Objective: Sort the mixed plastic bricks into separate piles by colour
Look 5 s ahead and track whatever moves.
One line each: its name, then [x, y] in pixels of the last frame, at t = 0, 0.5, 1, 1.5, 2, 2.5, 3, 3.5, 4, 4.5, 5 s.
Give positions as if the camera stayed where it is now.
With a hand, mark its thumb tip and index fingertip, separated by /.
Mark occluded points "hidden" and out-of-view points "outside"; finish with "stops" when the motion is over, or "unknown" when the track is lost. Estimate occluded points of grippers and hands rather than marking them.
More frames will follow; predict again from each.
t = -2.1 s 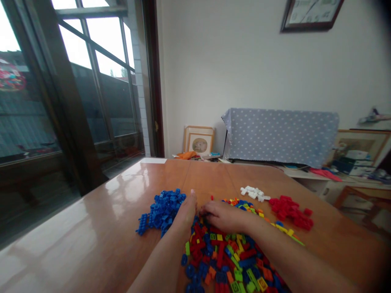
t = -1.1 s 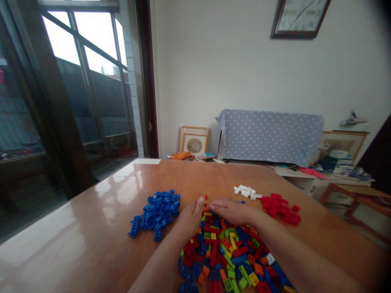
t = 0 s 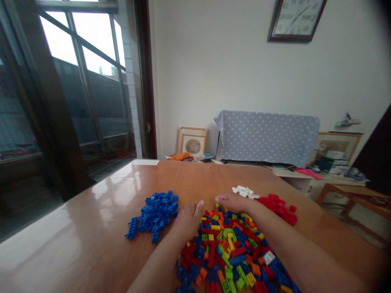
pile of mixed-colour plastic bricks: [225, 251] [232, 250] [231, 252] [232, 251] [230, 245] [229, 247] [230, 250] [233, 255] stops
left hand: [203, 202]/[202, 217] [205, 204]/[203, 219] [205, 204]/[202, 218] [207, 205]/[204, 218] [208, 204]/[205, 214] [211, 209]/[209, 216] [218, 218]/[217, 214] [222, 222]/[225, 218] [226, 223]/[230, 214] [233, 230]/[237, 219] [237, 233]/[240, 220]
right hand: [215, 204]/[217, 205] [237, 197]/[237, 206] unknown

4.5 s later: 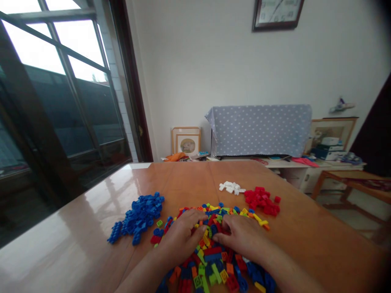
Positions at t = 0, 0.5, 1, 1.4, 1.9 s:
small bunch of red bricks: [214, 222] [215, 224] [212, 227] [210, 229] [193, 222]
left hand: [205, 228]/[211, 217] [208, 231]/[214, 218] [213, 232]/[215, 230] [207, 236]/[210, 230] [197, 224]/[200, 220]
right hand: [217, 236]/[228, 233] [220, 232]/[221, 230] [218, 233]/[216, 231] [218, 233]/[215, 232] [218, 229]/[213, 220]

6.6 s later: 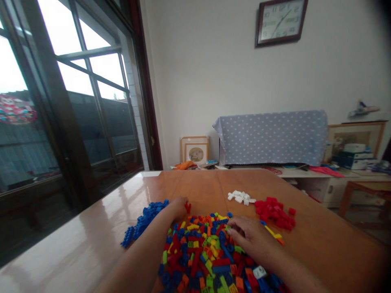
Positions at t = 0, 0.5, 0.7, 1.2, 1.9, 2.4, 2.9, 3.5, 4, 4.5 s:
right hand: [230, 231]/[230, 233] [230, 232]/[230, 234] [230, 232]/[230, 234] [230, 232]/[230, 234] [230, 231]/[229, 233] [230, 229]/[227, 224] [221, 251]/[218, 236] [235, 233]/[228, 229] [238, 227]/[242, 231] [224, 243]/[221, 235]

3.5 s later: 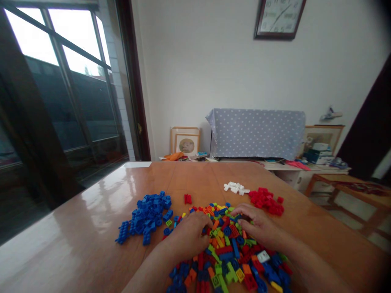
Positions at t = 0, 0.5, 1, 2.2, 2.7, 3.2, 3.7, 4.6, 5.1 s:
narrow red brick: hidden hidden hidden hidden hidden [225, 249] [221, 238] [214, 218] [211, 212]
narrow red brick: hidden hidden hidden hidden hidden hidden [244, 242] [234, 228] [218, 218]
left hand: [205, 238]/[213, 231] [204, 238]/[211, 234] [207, 240]/[213, 232] [209, 239]/[214, 238] [224, 262]/[222, 251] [220, 255]/[220, 252] [210, 243]/[215, 238] [213, 227]/[215, 218] [216, 221]/[215, 223]
right hand: [240, 222]/[233, 218] [241, 216]/[243, 219] [230, 232]/[224, 224] [248, 254]/[243, 253] [255, 250]/[253, 248] [263, 262]/[257, 259] [263, 262]/[259, 264] [244, 236]/[230, 228] [223, 226]/[221, 225]

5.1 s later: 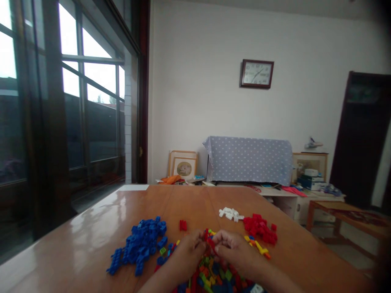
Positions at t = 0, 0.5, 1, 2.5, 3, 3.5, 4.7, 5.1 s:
narrow red brick: [206, 236] [197, 227] [195, 230] [187, 226] hidden hidden [187, 225] [187, 225]
narrow red brick: [212, 243] [202, 225] [198, 228] [190, 226] hidden hidden [190, 225] [190, 225]
left hand: [210, 245]/[210, 248] [203, 235]/[205, 239] [199, 238]/[202, 242] unknown
right hand: [216, 250]/[214, 250] [202, 229]/[202, 228] [196, 230]/[198, 229] [187, 218]/[189, 218] [184, 226]/[180, 227] [183, 228]/[175, 225] [213, 243]/[207, 247] [222, 247]/[216, 251]

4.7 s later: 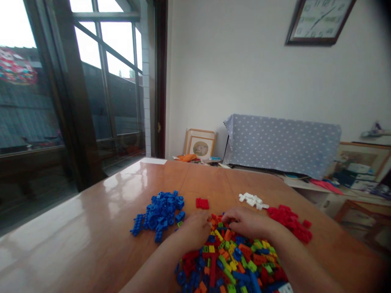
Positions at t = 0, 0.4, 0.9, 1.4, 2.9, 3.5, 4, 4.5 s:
narrow red brick: hidden hidden hidden [218, 246] [224, 222] [220, 202] [211, 205] [209, 206]
right hand: [234, 228]/[226, 230] [244, 234]/[237, 236] [238, 221]/[233, 223] [232, 250]/[224, 250] [233, 228]/[233, 229] [226, 209]/[229, 211] [210, 207]/[213, 206] [211, 203]/[212, 208]

